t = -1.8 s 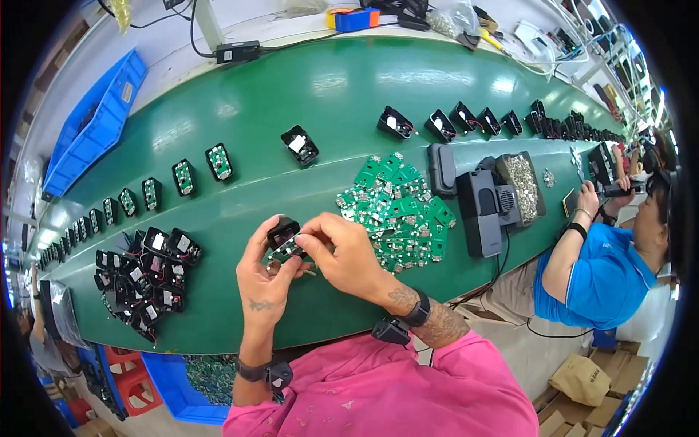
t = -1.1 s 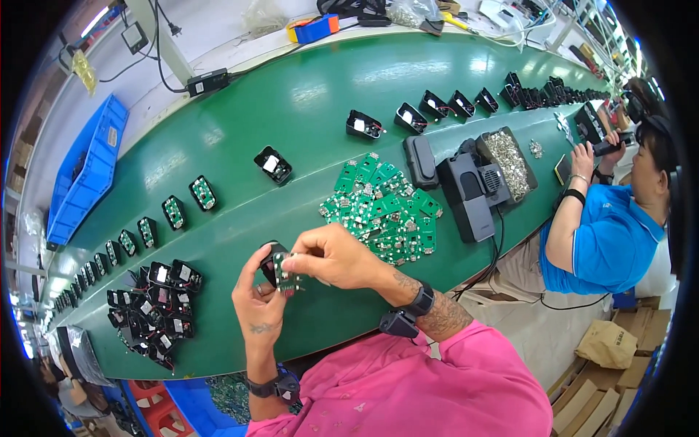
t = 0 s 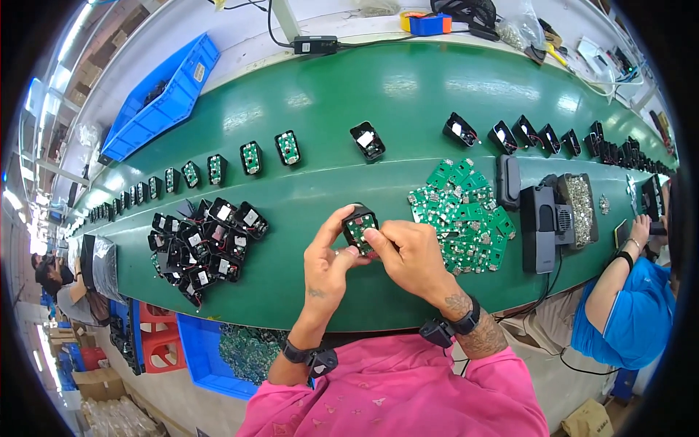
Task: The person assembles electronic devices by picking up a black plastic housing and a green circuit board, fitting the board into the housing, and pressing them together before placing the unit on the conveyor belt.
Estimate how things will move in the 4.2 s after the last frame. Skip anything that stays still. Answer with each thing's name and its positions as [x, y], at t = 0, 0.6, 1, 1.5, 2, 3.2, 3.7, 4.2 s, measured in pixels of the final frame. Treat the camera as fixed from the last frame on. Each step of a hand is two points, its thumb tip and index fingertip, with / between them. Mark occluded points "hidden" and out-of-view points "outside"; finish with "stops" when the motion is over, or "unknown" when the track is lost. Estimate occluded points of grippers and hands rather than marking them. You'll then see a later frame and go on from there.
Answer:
black plastic housing: [360, 227] [365, 228] [366, 227] [361, 209] [329, 182] [299, 141] stops
green circuit board: [362, 232] [365, 227] [366, 227] [361, 209] [329, 182] [299, 140] stops
black plastic housing: [367, 141] [367, 141] [367, 141] [367, 141] [367, 141] [358, 199] [373, 207] [365, 201]
green circuit board: hidden hidden hidden hidden hidden hidden [419, 191] [367, 204]
left hand: [353, 240]/[346, 204] [357, 225]/[358, 206] [359, 225]/[359, 205] [352, 205]/[353, 187] [321, 175]/[324, 156] [362, 213]/[368, 205] [368, 211]/[371, 210] [363, 217]/[362, 191]
right hand: [370, 232]/[387, 246] [373, 229]/[368, 196] [375, 224]/[369, 192] [368, 206]/[365, 177] [337, 177]/[331, 151] [462, 187]/[443, 173] [422, 191]/[424, 172] [379, 195]/[380, 196]

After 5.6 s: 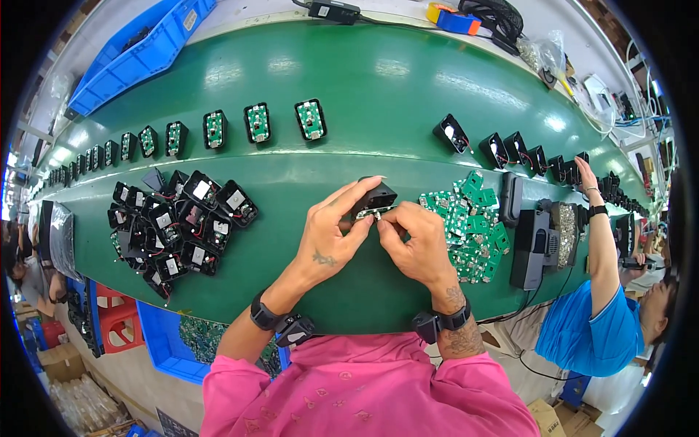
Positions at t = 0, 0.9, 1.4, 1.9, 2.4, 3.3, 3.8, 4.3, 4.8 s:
black plastic housing: [374, 199] [380, 203] [363, 190] [371, 193] [378, 203] [369, 212] [365, 212] [361, 212] [336, 114]
green circuit board: [374, 212] [380, 214] [369, 208] [374, 212] [378, 221] [370, 214] [366, 213] [361, 213] [336, 113]
black plastic housing: [451, 134] [451, 134] [451, 134] [451, 134] [451, 134] [451, 134] [451, 134] [451, 134] [424, 127]
left hand: [368, 218]/[376, 177] [361, 220]/[377, 182] [356, 216]/[350, 171] [358, 225]/[352, 179] [348, 219]/[365, 184] [361, 205]/[360, 188] [355, 201]/[358, 187] [352, 197]/[352, 179] [328, 105]/[328, 95]
right hand: [382, 226]/[387, 226] [376, 228]/[381, 228] [376, 209]/[381, 202] [367, 220]/[370, 226] [371, 225]/[378, 241] [374, 211]/[374, 179] [369, 209]/[371, 180] [364, 202]/[362, 173] [423, 145]/[439, 116]

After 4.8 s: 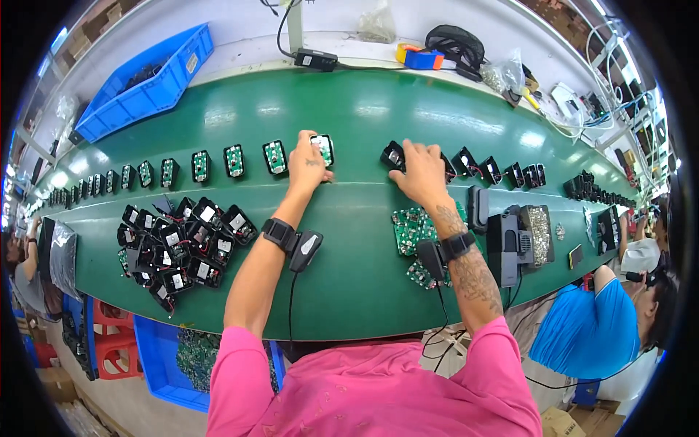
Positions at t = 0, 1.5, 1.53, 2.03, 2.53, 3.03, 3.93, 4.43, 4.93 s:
black plastic housing: [322, 151] [302, 146] stops
green circuit board: [322, 150] [302, 145] stops
black plastic housing: [395, 156] [352, 226] [354, 226] [362, 234] [363, 232] [362, 230] [360, 223] [359, 224] [355, 222]
green circuit board: hidden [371, 253] [372, 253] [375, 248] [369, 238] [362, 234] [360, 238] [359, 239] [358, 232]
left hand: [316, 144]/[316, 136] [363, 253]/[366, 242] [364, 253]/[366, 242] [370, 260]/[367, 217] [367, 247]/[366, 213] [366, 243]/[369, 215] [350, 245]/[361, 207] [351, 247]/[359, 211] [349, 241]/[350, 203]
right hand: [398, 173]/[410, 147] [377, 279]/[361, 229] [378, 278]/[361, 229] [388, 274]/[362, 228] [383, 245]/[378, 229] [368, 241]/[370, 236] [368, 246]/[371, 246] [369, 247]/[370, 246] [370, 239]/[373, 238]

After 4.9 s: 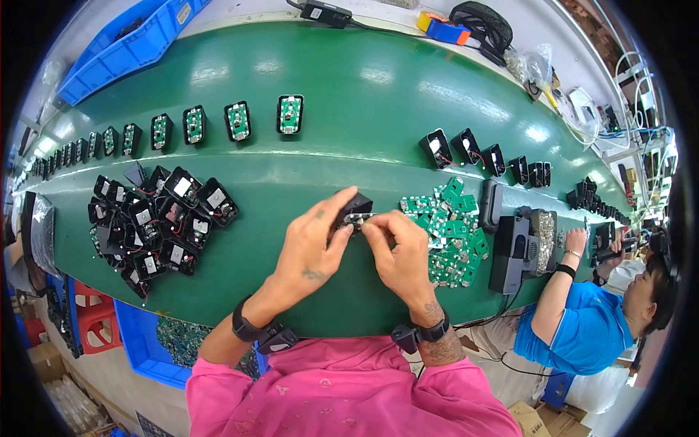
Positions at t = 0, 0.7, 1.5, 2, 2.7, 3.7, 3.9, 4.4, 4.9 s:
black plastic housing: [355, 208] [333, 215] [321, 191] [351, 207] [344, 213] [340, 214] [341, 214] [341, 215] [296, 195]
green circuit board: [357, 219] [344, 224] [341, 220] [346, 229] [344, 214] [340, 214] [341, 214] [341, 215] [297, 195]
left hand: [345, 228]/[351, 184] [351, 242]/[352, 181] [332, 218]/[327, 172] [326, 221]/[343, 181] [337, 203]/[337, 181] [332, 202]/[332, 186] [333, 201]/[332, 188] [333, 204]/[332, 185] [301, 178]/[302, 171]
right hand: [370, 227]/[373, 226] [374, 209]/[377, 218] [353, 212]/[367, 224] [342, 222]/[353, 232] [348, 208]/[351, 183] [347, 205]/[346, 179] [347, 205]/[349, 182] [347, 203]/[343, 178] [328, 174]/[316, 161]

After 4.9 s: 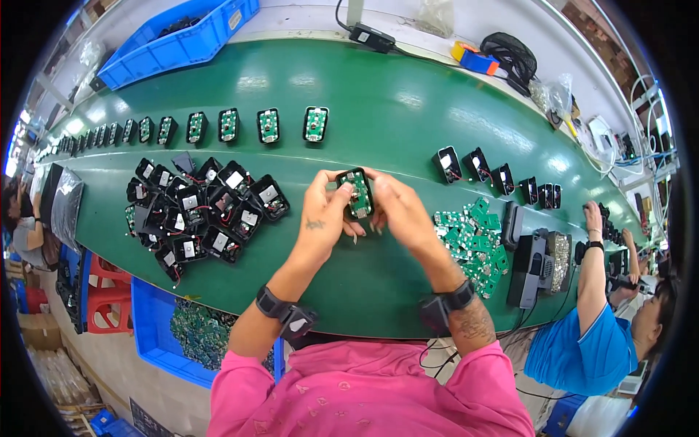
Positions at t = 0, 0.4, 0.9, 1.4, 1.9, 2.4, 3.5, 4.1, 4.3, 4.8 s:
black plastic housing: [355, 193] [341, 196] [371, 178] [353, 130] [349, 126] stops
green circuit board: [356, 193] [341, 196] [347, 156] [352, 130] [349, 125] stops
black plastic housing: [447, 165] [447, 165] [447, 165] [447, 165] [436, 159] [363, 202] [365, 207] [380, 217] [385, 214] [392, 220]
left hand: [348, 185]/[349, 180] [352, 184]/[353, 170] [331, 172]/[345, 168] [339, 174]/[349, 178] [373, 202]/[369, 198] [382, 223]/[384, 203] [389, 232]/[387, 225] [394, 243]/[393, 210] [397, 245]/[392, 196] [398, 238]/[400, 201]
right hand: [374, 184]/[362, 172] [368, 194]/[363, 164] [403, 167]/[390, 181] [363, 124]/[368, 113] [425, 151]/[444, 137] [438, 210]/[447, 187] [402, 243]/[407, 218] [405, 247]/[409, 220] [405, 243]/[411, 214] [396, 232]/[397, 219]

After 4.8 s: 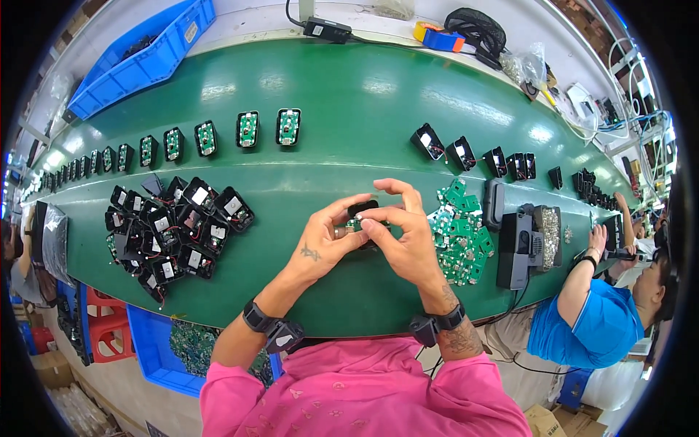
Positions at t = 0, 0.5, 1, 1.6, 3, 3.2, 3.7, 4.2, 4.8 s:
black plastic housing: [364, 215] [344, 201] [350, 204] [351, 205] [360, 213] [358, 209] [357, 218] [349, 218] [323, 194]
green circuit board: [354, 225] [352, 211] [356, 218] [355, 220] [356, 228] [361, 221] [358, 219] [349, 218] [323, 192]
left hand: [369, 234]/[368, 195] [352, 221]/[345, 182] [349, 226]/[357, 189] [352, 229]/[354, 192] [347, 228]/[358, 192] [345, 224]/[351, 184] [351, 216]/[357, 196] [343, 213]/[348, 198] [316, 190]/[308, 173]
right hand: [366, 228]/[365, 214] [372, 216]/[374, 214] [366, 228]/[370, 225] [366, 228]/[369, 226] [360, 225]/[369, 241] [369, 218]/[374, 229] [366, 215]/[369, 196] [355, 215]/[356, 184] [332, 183]/[327, 161]

